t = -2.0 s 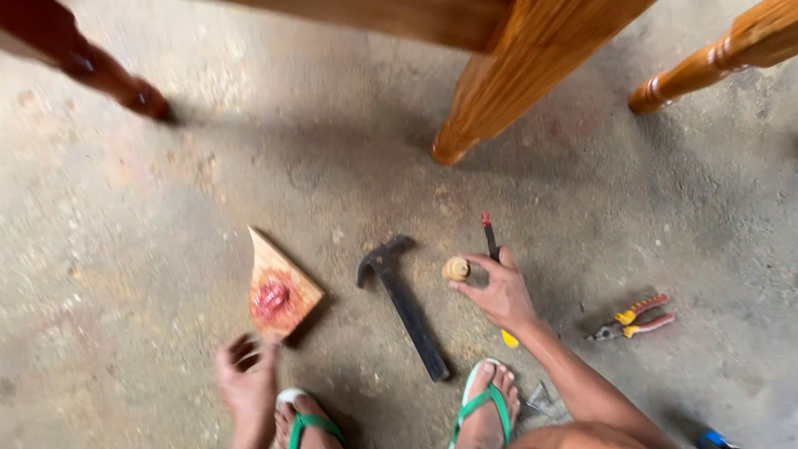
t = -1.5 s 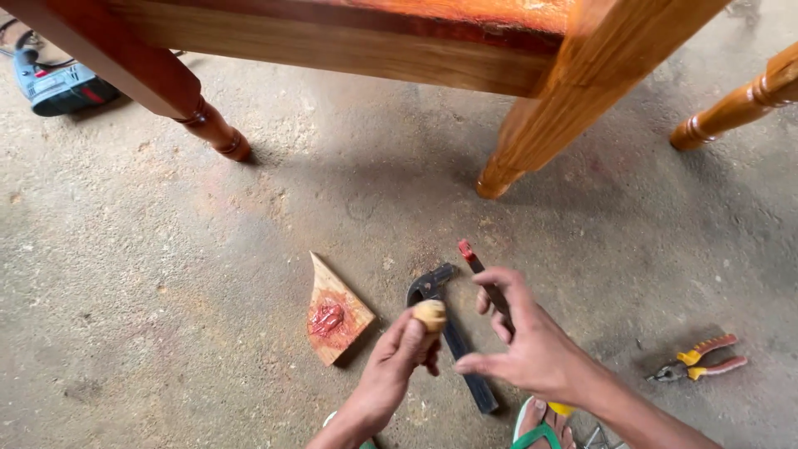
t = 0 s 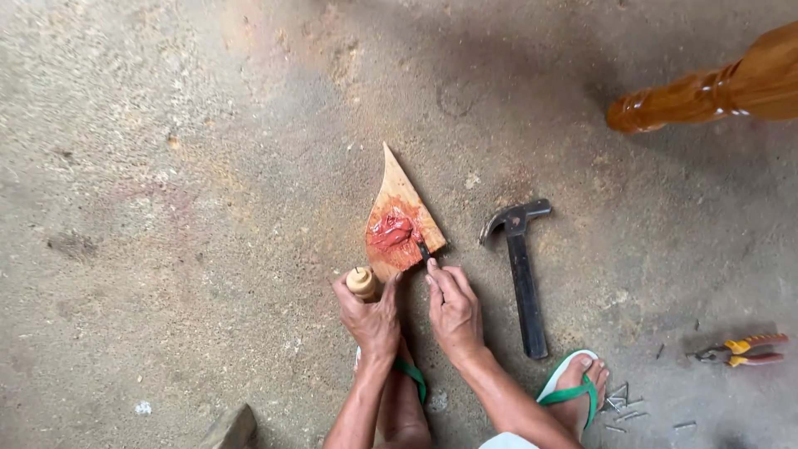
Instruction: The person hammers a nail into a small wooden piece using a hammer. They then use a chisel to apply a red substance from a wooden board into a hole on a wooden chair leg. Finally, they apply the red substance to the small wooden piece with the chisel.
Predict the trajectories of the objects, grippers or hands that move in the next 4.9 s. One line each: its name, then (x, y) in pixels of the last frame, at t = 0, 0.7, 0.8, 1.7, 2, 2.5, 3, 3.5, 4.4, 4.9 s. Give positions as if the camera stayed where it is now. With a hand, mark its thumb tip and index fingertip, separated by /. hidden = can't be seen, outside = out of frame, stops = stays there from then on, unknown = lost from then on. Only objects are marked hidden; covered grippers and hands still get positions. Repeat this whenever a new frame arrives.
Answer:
small turned wooden piece with nail: (362, 283) (367, 285) (371, 287) (377, 282) (402, 288) (415, 300) (410, 299) (408, 301) (430, 311) (437, 320)
yellow-handled chisel: (446, 291) (486, 278) (488, 273) (498, 272) (520, 290) (527, 300) (539, 325) (538, 342) (586, 317) (585, 313)
left hand: (396, 274)/(356, 272) (399, 278)/(365, 274) (400, 281)/(367, 275) (407, 289)/(371, 265) (405, 310)/(401, 266) (424, 325)/(415, 272) (431, 319)/(403, 271) (429, 318)/(395, 277) (434, 335)/(424, 286) (435, 342)/(433, 296)
right hand: (433, 282)/(431, 264) (459, 269)/(449, 250) (452, 269)/(439, 252) (470, 270)/(459, 258) (500, 295)/(483, 282) (504, 313)/(486, 294) (516, 340)/(479, 309) (513, 351)/(476, 318) (552, 359)/(510, 320) (553, 361)/(511, 324)

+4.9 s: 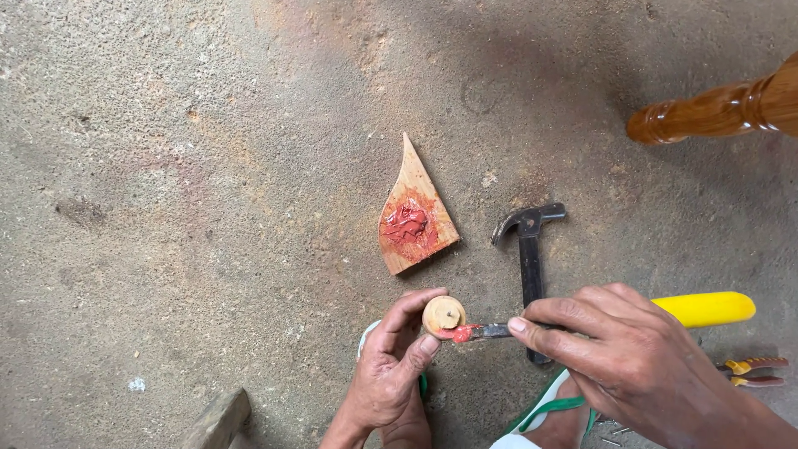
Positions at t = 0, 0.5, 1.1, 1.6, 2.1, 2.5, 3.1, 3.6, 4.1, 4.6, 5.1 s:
small turned wooden piece with nail: (444, 317) (449, 341) (370, 293) (360, 294) (369, 293) (391, 287) (408, 295) (407, 296) (407, 297) (410, 294) (375, 289)
yellow-handled chisel: (596, 321) (594, 313) (519, 274) (498, 284) (502, 286) (505, 309) (519, 305) (523, 332) (546, 319) (535, 330) (529, 323)
left hand: (441, 339)/(441, 293) (434, 359)/(454, 320) (384, 311)/(365, 282) (370, 310)/(358, 270) (390, 304)/(366, 278) (405, 308)/(385, 270) (427, 316)/(403, 271) (424, 315)/(398, 276) (418, 313)/(396, 275) (423, 311)/(399, 274) (395, 299)/(368, 274)
right hand: (559, 366)/(520, 326) (571, 372)/(525, 334) (484, 272)/(469, 259) (461, 277)/(451, 257) (457, 275)/(448, 261) (487, 312)/(472, 294) (490, 316)/(474, 295) (494, 338)/(472, 312) (513, 329)/(493, 305) (499, 339)/(476, 310) (490, 324)/(475, 302)

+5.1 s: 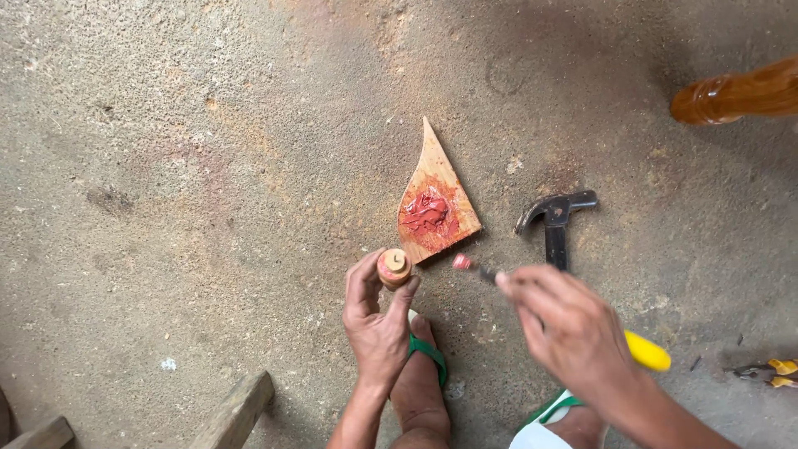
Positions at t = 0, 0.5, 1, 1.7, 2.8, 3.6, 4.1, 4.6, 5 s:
small turned wooden piece with nail: (394, 268) (391, 277) (392, 277) (411, 295) (405, 288) (416, 316) (418, 325) (411, 323) (404, 325)
yellow-handled chisel: (557, 311) (522, 265) (537, 284) (528, 312) (524, 353) (533, 328) (545, 331) (498, 371) (510, 379)
left hand: (415, 280)/(387, 253) (412, 292)/(386, 260) (391, 296)/(383, 260) (401, 316)/(407, 276) (409, 311)/(390, 272) (396, 332)/(411, 295) (396, 333)/(412, 300) (390, 336)/(403, 302) (382, 338)/(396, 307)
right hand: (514, 310)/(499, 285) (487, 260)/(470, 236) (489, 274)/(481, 256) (498, 315)/(483, 299) (492, 360)/(471, 336) (504, 354)/(474, 332) (521, 360)/(487, 334) (479, 365)/(460, 353) (485, 366)/(465, 350)

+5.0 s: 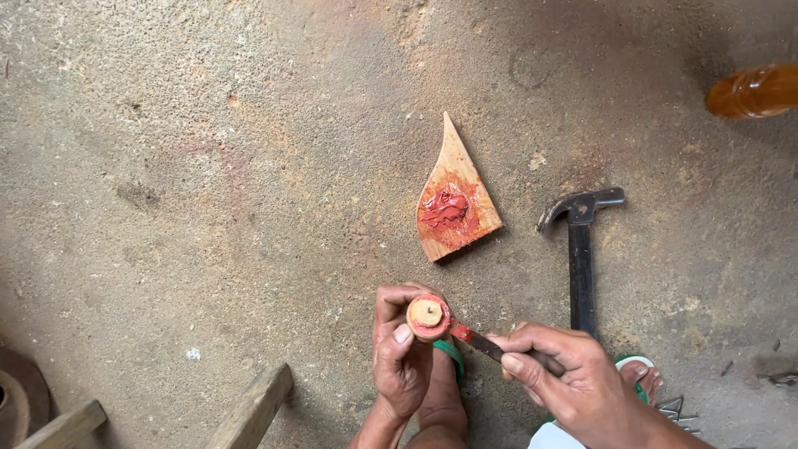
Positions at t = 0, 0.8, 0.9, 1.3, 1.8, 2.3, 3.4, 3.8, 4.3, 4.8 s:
small turned wooden piece with nail: (428, 317) (432, 314) (433, 313) (432, 301) (440, 281) (454, 288) (452, 291) (452, 295) (444, 291) (456, 299)
yellow-handled chisel: (536, 377) (602, 326) (606, 324) (622, 346) (606, 333) (557, 363) (608, 369) (601, 360) (584, 386) (632, 330)
left hand: (405, 329)/(419, 298) (416, 333)/(437, 289) (418, 332)/(439, 290) (426, 323)/(432, 279) (458, 303)/(422, 252) (481, 317)/(444, 278) (460, 300)/(431, 275) (463, 301)/(434, 275) (470, 305)/(423, 292) (468, 328)/(443, 277)
right hand: (510, 362)/(489, 345) (542, 343)/(513, 301) (545, 343)/(517, 301) (549, 360)/(522, 311) (561, 343)/(541, 304) (514, 344)/(510, 317) (570, 367)/(548, 333) (550, 356)/(531, 322) (538, 386)/(514, 350) (599, 368)/(559, 325)

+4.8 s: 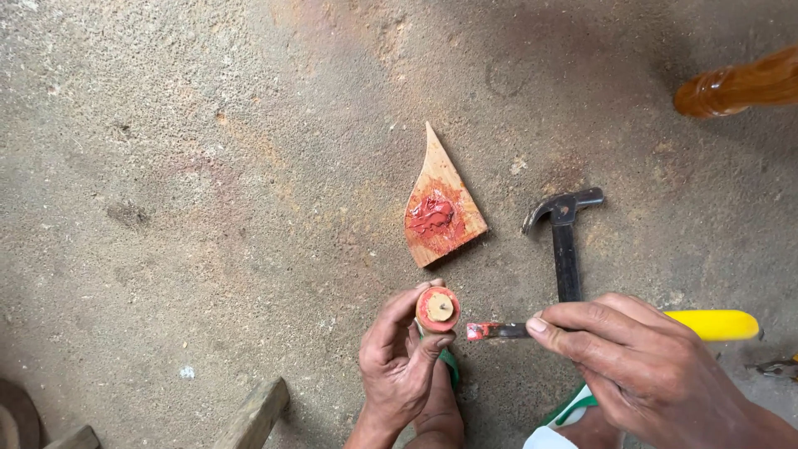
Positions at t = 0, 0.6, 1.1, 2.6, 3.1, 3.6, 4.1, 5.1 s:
small turned wooden piece with nail: (438, 309) (452, 321) (450, 327) (454, 325) (458, 331) (465, 340) (467, 347) (469, 375)
yellow-handled chisel: (606, 328) (601, 324) (605, 341) (620, 351) (628, 345) (658, 319) (635, 338) (635, 323)
left hand: (451, 337)/(425, 288) (462, 347)/(443, 293) (459, 352)/(439, 304) (461, 346)/(436, 302) (463, 351)/(446, 303) (465, 364)/(455, 310) (462, 367)/(460, 310) (441, 386)/(483, 338)
right hand: (580, 367)/(538, 328) (570, 368)/(529, 332) (574, 358)/(546, 316) (600, 391)/(540, 331) (605, 396)/(540, 327) (614, 378)/(571, 312) (615, 394)/(540, 337) (620, 384)/(547, 338)

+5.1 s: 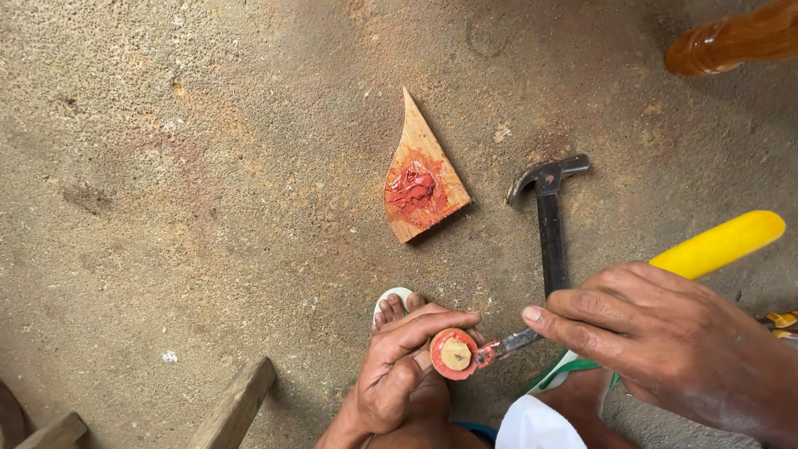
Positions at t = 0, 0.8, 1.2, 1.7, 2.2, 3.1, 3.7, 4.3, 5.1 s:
small turned wooden piece with nail: (454, 354) (436, 326) (433, 321) (432, 304) (428, 284) (431, 275) (434, 281) (439, 285) (430, 291)
yellow-handled chisel: (623, 294) (632, 307) (629, 310) (632, 311) (626, 318) (620, 331) (608, 304) (626, 303) (623, 308)
left hand: (425, 366)/(469, 316) (428, 340)/(434, 295) (428, 334)/(430, 291) (432, 326)/(416, 279) (436, 305)/(407, 270) (441, 294)/(406, 278) (447, 298)/(409, 282) (447, 307)/(416, 271) (450, 308)/(409, 291)
right hand: (607, 356)/(533, 314) (593, 366)/(541, 289) (601, 372)/(536, 292) (588, 360)/(541, 282) (577, 352)/(540, 289) (565, 351)/(530, 297) (553, 345)/(514, 296) (574, 345)/(531, 291) (538, 403)/(525, 296)

